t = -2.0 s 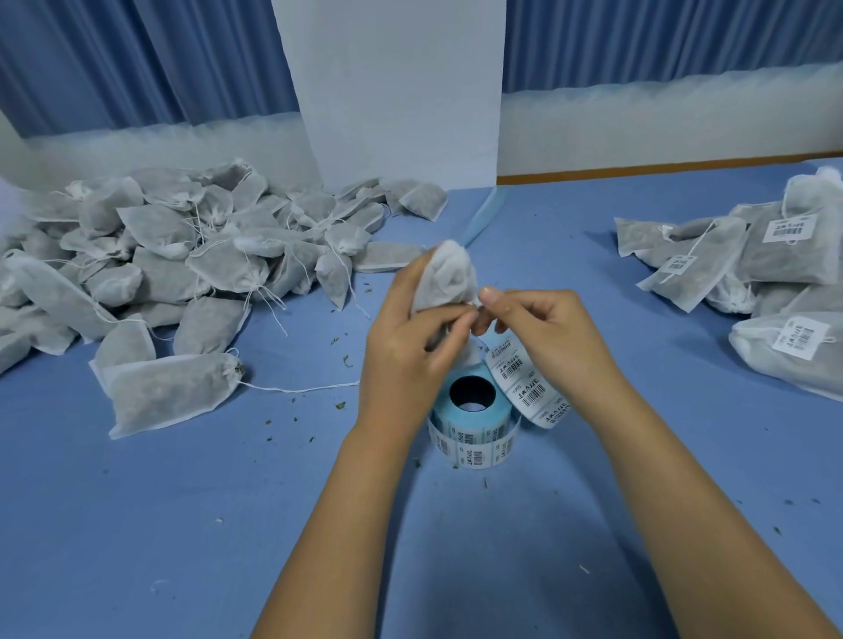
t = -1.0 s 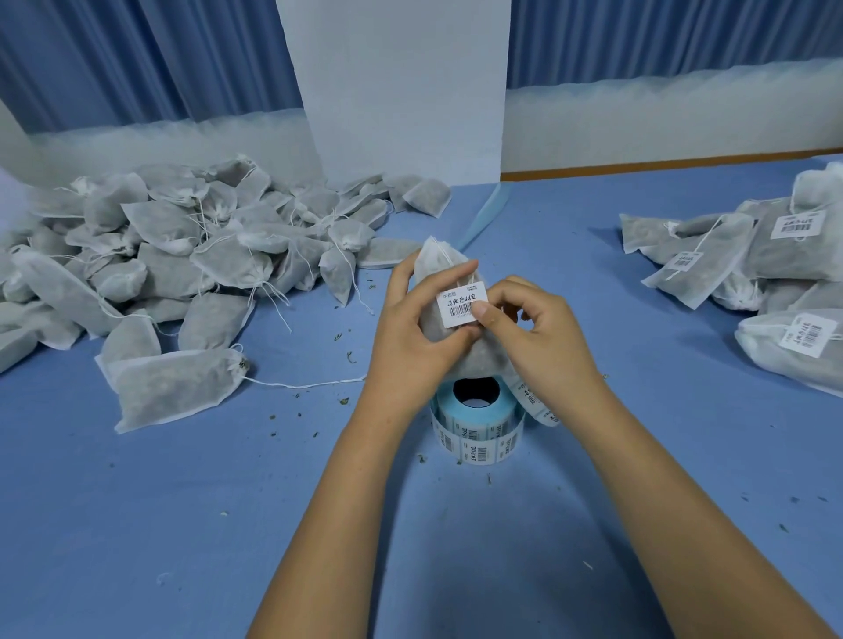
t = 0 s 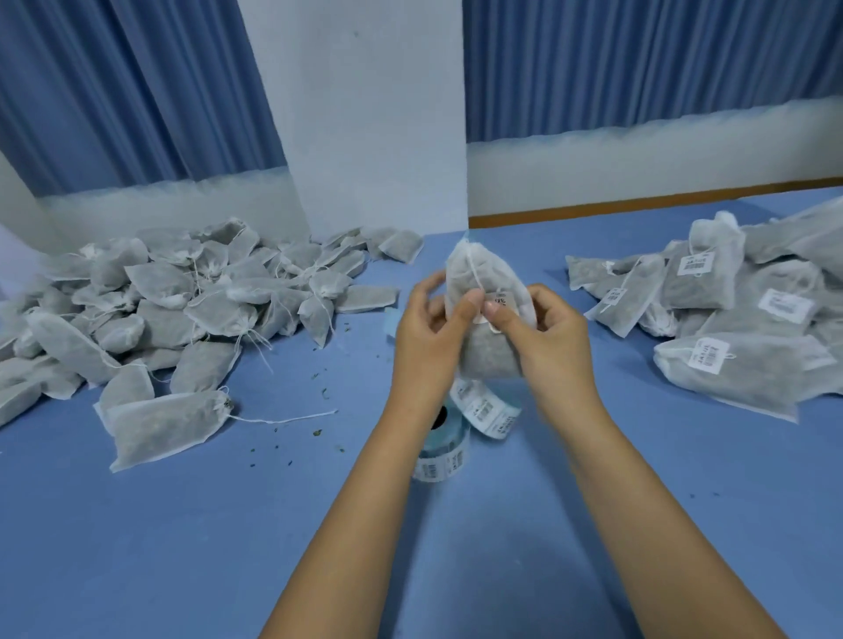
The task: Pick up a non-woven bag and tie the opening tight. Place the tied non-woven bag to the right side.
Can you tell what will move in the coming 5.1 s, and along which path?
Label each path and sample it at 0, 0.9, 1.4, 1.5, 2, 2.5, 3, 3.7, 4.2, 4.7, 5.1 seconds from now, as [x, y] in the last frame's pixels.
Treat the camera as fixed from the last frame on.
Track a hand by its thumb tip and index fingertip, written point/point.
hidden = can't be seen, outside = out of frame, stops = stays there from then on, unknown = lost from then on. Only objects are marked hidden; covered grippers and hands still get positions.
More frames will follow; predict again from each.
white non-woven drawstring bag: [487, 310] outside [818, 227] [818, 227] hidden hidden hidden hidden hidden hidden hidden
white non-woven drawstring bag: hidden hidden hidden hidden hidden hidden hidden [284, 287] [345, 307] [369, 345] [380, 361]
white barcode sticker: [490, 308] outside [831, 213] [831, 213] hidden hidden hidden hidden hidden hidden hidden
bunch of white non-woven bags: [270, 306] [270, 306] [270, 306] [270, 306] [270, 306] [277, 305] [273, 352] [256, 394] stops
left hand: [476, 294]/[466, 280] [771, 248]/[757, 269] [643, 292]/[681, 298] [573, 288]/[608, 291] [269, 326]/[280, 329] [243, 278]/[237, 274] [255, 324]/[254, 348] [257, 294]/[272, 317] [322, 291]/[327, 294] [423, 361]/[426, 381] [415, 351]/[414, 363]
right hand: [485, 305]/[497, 316] [823, 273]/[812, 272] [620, 309]/[621, 297] [557, 307]/[555, 293] [279, 345]/[301, 337] [300, 276]/[335, 269] [278, 331]/[284, 325] [322, 305]/[298, 303] [393, 346]/[396, 329] [421, 356]/[411, 355] [448, 351]/[447, 354]

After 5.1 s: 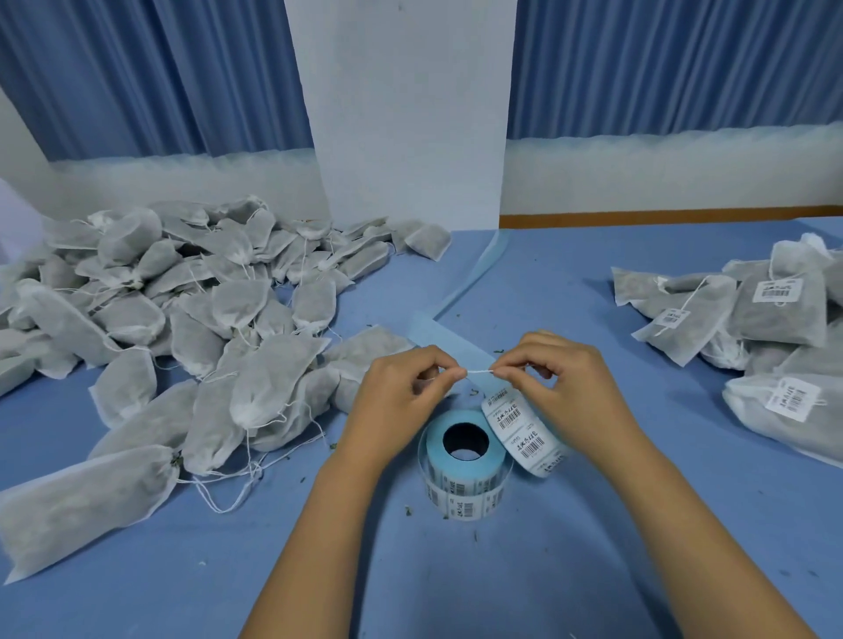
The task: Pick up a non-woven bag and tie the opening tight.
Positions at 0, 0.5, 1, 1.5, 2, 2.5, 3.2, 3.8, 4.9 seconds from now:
white non-woven drawstring bag: [419, 375] [434, 401] [443, 402] [429, 383] [432, 377] [435, 378] [420, 382] [414, 368] [413, 326]
white barcode sticker: hidden hidden hidden hidden hidden hidden [506, 405] [506, 405] [479, 375]
left hand: [459, 366]/[456, 380] [460, 351]/[471, 366] [487, 398]/[489, 399] [464, 355]/[466, 368] [470, 357]/[474, 371] [478, 358]/[488, 373] [457, 370]/[461, 352] [374, 306]/[362, 327] [427, 352]/[437, 347]
right hand: [497, 369]/[496, 374] [510, 358]/[506, 366] [500, 355]/[500, 362] [483, 373]/[484, 386] [472, 364]/[482, 372] [482, 368]/[487, 381] [545, 340]/[549, 344] [458, 389]/[456, 396] [484, 382]/[486, 382]

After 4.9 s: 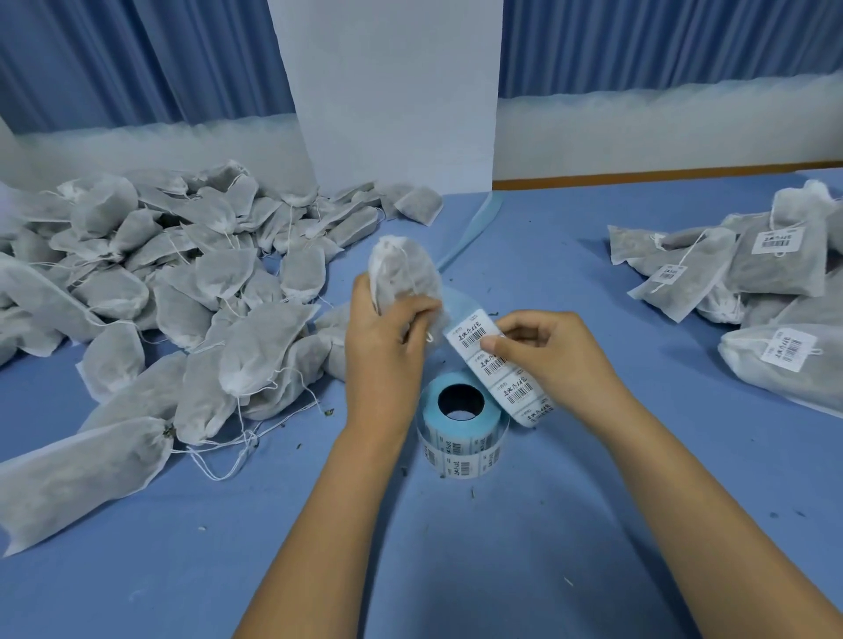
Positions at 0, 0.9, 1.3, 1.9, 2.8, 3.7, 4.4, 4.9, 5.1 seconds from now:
white non-woven drawstring bag: [403, 287] [457, 309] [453, 309] [440, 310] [370, 299] [425, 300] [465, 313] [500, 292] [542, 283]
white barcode sticker: [473, 335] [475, 347] [476, 339] [465, 349] [402, 298] [506, 300] [480, 328] [508, 305] [553, 299]
left hand: [418, 313]/[429, 308] [491, 345]/[482, 323] [475, 338]/[479, 330] [451, 325]/[459, 328] [384, 292]/[394, 284] [443, 318]/[449, 278] [483, 330]/[484, 284] [502, 264]/[505, 305] [561, 255]/[549, 314]
right hand: [478, 342]/[479, 342] [478, 343]/[480, 340] [480, 343]/[483, 335] [479, 344]/[482, 337] [480, 346]/[487, 342] [512, 296]/[520, 312] [473, 330]/[498, 334] [524, 294]/[526, 306] [587, 311]/[588, 309]

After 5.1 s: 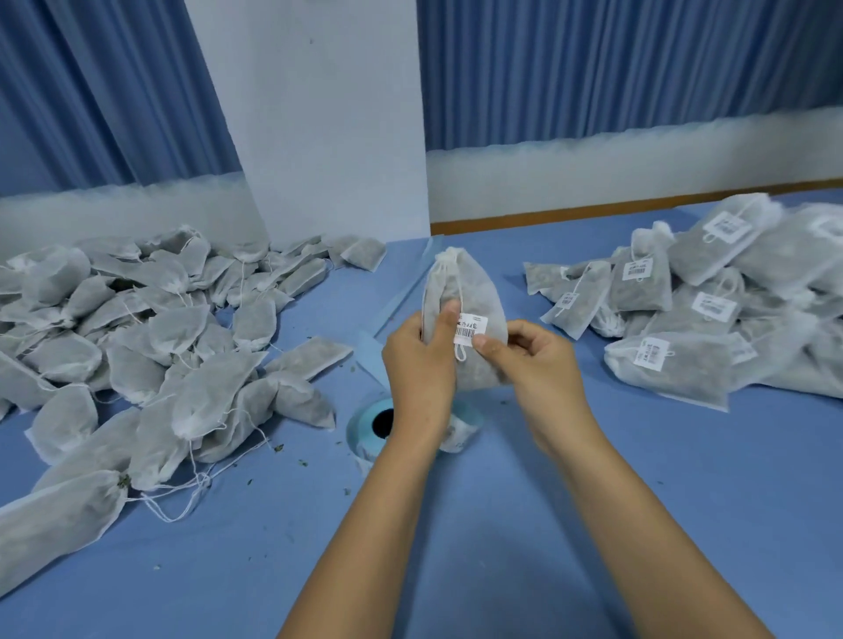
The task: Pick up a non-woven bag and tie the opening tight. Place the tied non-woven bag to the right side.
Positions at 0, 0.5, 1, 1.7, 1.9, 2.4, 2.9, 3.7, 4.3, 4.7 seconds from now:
white non-woven drawstring bag: [465, 316] [615, 363] [700, 250] stops
white non-woven drawstring bag: [302, 399] [302, 399] [302, 399] [325, 404] [319, 404] [335, 375] [338, 407] [315, 435] [295, 459] [323, 451]
white barcode sticker: [470, 329] [623, 362] [728, 215] [728, 215] hidden hidden hidden hidden hidden hidden
left hand: [450, 296]/[449, 343] [651, 357]/[640, 391] [695, 305]/[709, 325] [295, 404]/[310, 375] [290, 407]/[303, 392] [307, 340]/[319, 362] [347, 357]/[353, 349] [357, 355]/[354, 365] [339, 369]/[340, 380] [332, 351]/[343, 335]
right hand: [474, 338]/[474, 336] [667, 384]/[662, 390] [663, 329]/[656, 325] [322, 398]/[313, 384] [311, 425]/[304, 393] [344, 395]/[325, 389] [370, 367]/[335, 326] [396, 340]/[389, 347] [428, 314]/[418, 316] [369, 379]/[362, 378]

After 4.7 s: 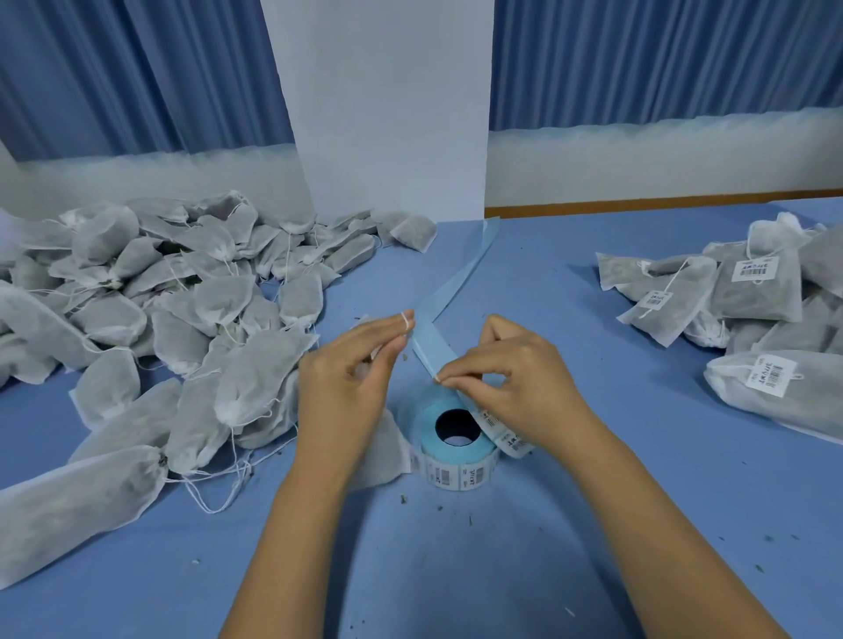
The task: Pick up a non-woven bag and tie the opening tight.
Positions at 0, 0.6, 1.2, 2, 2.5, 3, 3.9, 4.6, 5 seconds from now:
white non-woven drawstring bag: [375, 448] [399, 460] [404, 472] [409, 480] [372, 439] [373, 397] [396, 352] [418, 357] [422, 360]
white barcode sticker: [503, 414] [503, 414] [503, 414] [503, 414] [503, 414] [503, 414] [471, 384] [445, 367] [442, 364]
left hand: [401, 339]/[416, 321] [443, 356]/[449, 353] [426, 348]/[442, 353] [438, 346]/[450, 353] [416, 387]/[426, 372] [359, 331]/[375, 340] [390, 358]/[421, 357] [445, 377]/[441, 358] [434, 367]/[444, 366]
right hand: [439, 375]/[433, 372] [460, 342]/[453, 343] [428, 350]/[436, 356] [453, 341]/[451, 352] [514, 310]/[510, 314] [386, 405]/[389, 412] [466, 387]/[473, 392] [454, 377]/[456, 364] [448, 371]/[453, 366]

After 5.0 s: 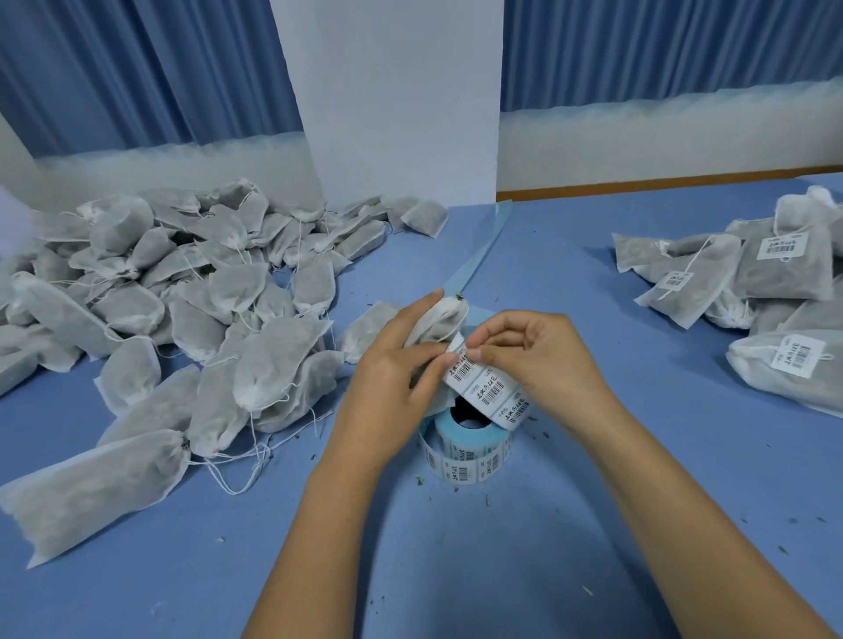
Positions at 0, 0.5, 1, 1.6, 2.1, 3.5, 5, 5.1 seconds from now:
white non-woven drawstring bag: [436, 343] [391, 324] [412, 331] [445, 338] [447, 346] [440, 352] outside outside
white barcode sticker: [457, 347] [420, 323] [476, 324] [455, 334] [460, 339] [449, 345] outside outside
left hand: [449, 350]/[458, 350] [398, 319]/[401, 307] [437, 327]/[427, 294] [456, 349]/[457, 296] [442, 346]/[454, 297] [440, 335]/[437, 296] outside outside
right hand: [462, 354]/[467, 349] [443, 345]/[451, 351] [493, 321]/[493, 333] [454, 332]/[460, 342] [452, 333]/[467, 349] [448, 333]/[494, 333] outside outside

